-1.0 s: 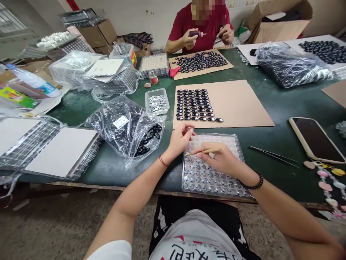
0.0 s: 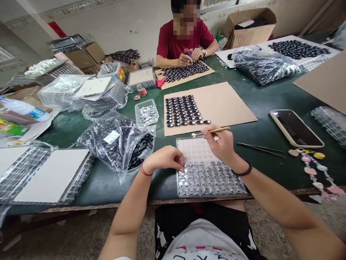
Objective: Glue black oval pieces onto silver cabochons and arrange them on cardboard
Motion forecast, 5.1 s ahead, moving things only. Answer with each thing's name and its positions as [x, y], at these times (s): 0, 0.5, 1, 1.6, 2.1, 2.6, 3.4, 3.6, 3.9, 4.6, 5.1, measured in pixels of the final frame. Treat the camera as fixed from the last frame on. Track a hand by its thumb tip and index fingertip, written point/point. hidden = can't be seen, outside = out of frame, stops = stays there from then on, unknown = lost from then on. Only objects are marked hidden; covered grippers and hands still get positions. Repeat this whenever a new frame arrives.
wooden wax-tipped picker stick: [212, 131] [213, 131] [205, 142] [206, 137] [212, 134] [215, 132] [214, 133] [214, 133] [217, 126] stops
black oval piece: hidden hidden hidden hidden hidden hidden hidden [151, 148] [177, 132] [181, 140] [184, 140]
silver round cabochon: [194, 135] [191, 136] [192, 145] [189, 144] [190, 144] [190, 141] [193, 145] [194, 145] [197, 138] stops
left hand: [184, 171]/[183, 168] [190, 155]/[188, 154] [191, 143]/[189, 152] [187, 140]/[185, 146] [191, 146]/[193, 142] [169, 135]/[171, 125] [145, 139]/[147, 140] [154, 139]/[156, 141] [178, 139]/[178, 130] [182, 132]/[186, 131] [187, 142]/[187, 132]
right hand: [205, 131]/[203, 134] [205, 133]/[203, 137] [196, 143]/[197, 145] [198, 139]/[198, 144] [204, 134]/[203, 137] [209, 131]/[206, 134] [207, 131]/[205, 136] [207, 132]/[204, 137] [211, 126]/[207, 131] stops

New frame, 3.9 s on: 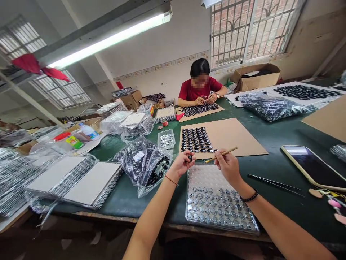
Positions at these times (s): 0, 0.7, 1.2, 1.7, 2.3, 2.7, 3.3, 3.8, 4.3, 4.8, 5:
wooden wax-tipped picker stick: [222, 154] [220, 155] [221, 154] [221, 155] [222, 156] [222, 161] [217, 164] [214, 166] [218, 156] [210, 155] [212, 152]
black oval piece: [190, 157] [191, 162] [193, 162] [193, 160] [194, 161] [197, 163] [198, 163] [197, 163] [198, 162] [199, 163] [202, 161]
black oval piece: hidden [191, 166] [194, 170] [193, 179] hidden hidden hidden hidden hidden hidden hidden
silver round cabochon: [205, 162] [198, 160] [199, 159] [199, 160] [200, 160] [200, 161] [198, 161] [198, 162] [199, 162] [200, 162] [202, 160]
left hand: [191, 163]/[191, 155] [194, 157]/[198, 157] [198, 166]/[199, 158] [201, 164]/[201, 160] [204, 164]/[204, 163] [207, 167]/[207, 165] [207, 168]/[207, 164] [206, 166]/[207, 164] [207, 167]/[209, 164] [208, 167]/[208, 164] [208, 168]/[205, 158]
right hand: [217, 153]/[215, 157] [215, 153]/[215, 158] [216, 152]/[215, 158] [215, 153]/[215, 158] [216, 155]/[215, 160] [214, 160]/[212, 163] [211, 163]/[208, 167] [207, 164]/[207, 168] [214, 150]/[216, 161] [203, 164]/[204, 161] [207, 161]/[205, 156]

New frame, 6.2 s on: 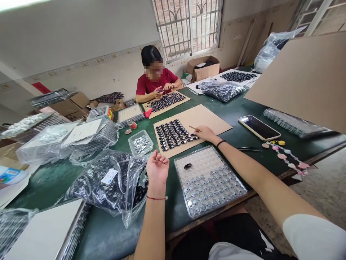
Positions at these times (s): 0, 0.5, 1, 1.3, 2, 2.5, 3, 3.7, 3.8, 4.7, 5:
wooden wax-tipped picker stick: [195, 129] [196, 130] [199, 123] [191, 140] [195, 150] [200, 156] [200, 152] [206, 141] [205, 142] [208, 140] [210, 144]
black oval piece: [188, 166] [188, 166] [187, 164] [185, 163] [171, 162] [187, 163] [185, 162] [189, 165] [189, 164] [187, 161] [187, 160]
silver round cabochon: hidden hidden hidden hidden [187, 161] [192, 157] [191, 158] [193, 150] [194, 152] [193, 151] [193, 155]
left hand: [158, 153]/[156, 153] [170, 150]/[169, 150] [189, 165]/[191, 159] [188, 163]/[190, 163] [172, 154]/[175, 161] [191, 159]/[192, 154] [190, 158]/[190, 163] [190, 152]/[189, 150] [190, 152]/[191, 152] [179, 149]/[181, 150] [195, 158]/[194, 160]
right hand: [196, 133]/[195, 134] [196, 133]/[196, 134] [196, 124]/[195, 130] [186, 141]/[189, 149] [191, 154]/[191, 160] [196, 157]/[192, 159] [194, 156]/[193, 159] [200, 141]/[199, 147] [200, 141]/[199, 146] [202, 140]/[200, 145] [201, 146]/[200, 151]

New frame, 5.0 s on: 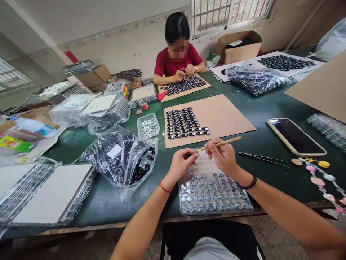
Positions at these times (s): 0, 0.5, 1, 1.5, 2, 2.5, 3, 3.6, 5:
wooden wax-tipped picker stick: [221, 144] [216, 152] [211, 156] [213, 145] [209, 138] [201, 144] [212, 134] [211, 141] [207, 137]
black oval piece: [189, 155] [193, 154] [192, 156] [190, 155] [190, 152] [194, 156] [202, 141] [198, 145] [197, 145]
silver round cabochon: hidden [162, 135] [162, 135] [162, 135] [162, 135] [162, 135] [162, 135] [159, 142] hidden
left hand: [199, 154]/[197, 156] [201, 157]/[200, 151] [200, 158]/[200, 152] [198, 156]/[199, 153] [197, 153]/[197, 149] [201, 159]/[201, 151] [161, 139]/[160, 135] [155, 146]/[159, 140] unknown
right hand: [209, 144]/[206, 148] [204, 152]/[200, 156] [201, 155]/[199, 159] [202, 147]/[201, 154] [203, 143]/[205, 149] [196, 155]/[198, 151] [205, 140]/[205, 139] [202, 144]/[202, 144] [200, 146]/[200, 144]

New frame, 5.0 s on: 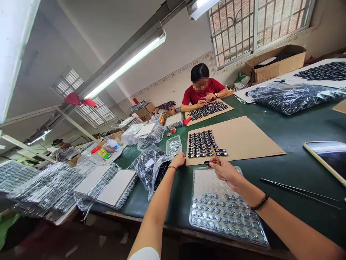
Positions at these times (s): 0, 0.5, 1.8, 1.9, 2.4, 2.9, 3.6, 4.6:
wooden wax-tipped picker stick: [216, 156] [217, 157] [216, 155] [215, 156] [217, 156] [236, 143] [228, 137] [218, 146]
black oval piece: [207, 162] [207, 163] [208, 163] [207, 164] [209, 163] [227, 149] [223, 145] hidden
right hand: [208, 163]/[210, 162] [208, 163]/[211, 162] [208, 163]/[210, 162] [208, 163]/[210, 162] [209, 162]/[211, 162] [227, 149]/[230, 149] [227, 144]/[225, 143] [218, 149]/[218, 149]

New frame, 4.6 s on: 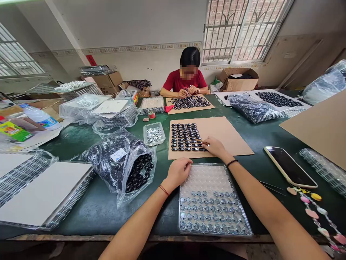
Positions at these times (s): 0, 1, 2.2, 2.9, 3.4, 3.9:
wooden wax-tipped picker stick: [203, 142] [203, 144] [197, 148] [211, 142] stops
right hand: [203, 145]/[202, 145] [203, 145]/[201, 146] [199, 149]/[194, 149] [211, 144]/[208, 144] [210, 145]/[208, 146] [210, 144]/[207, 143]

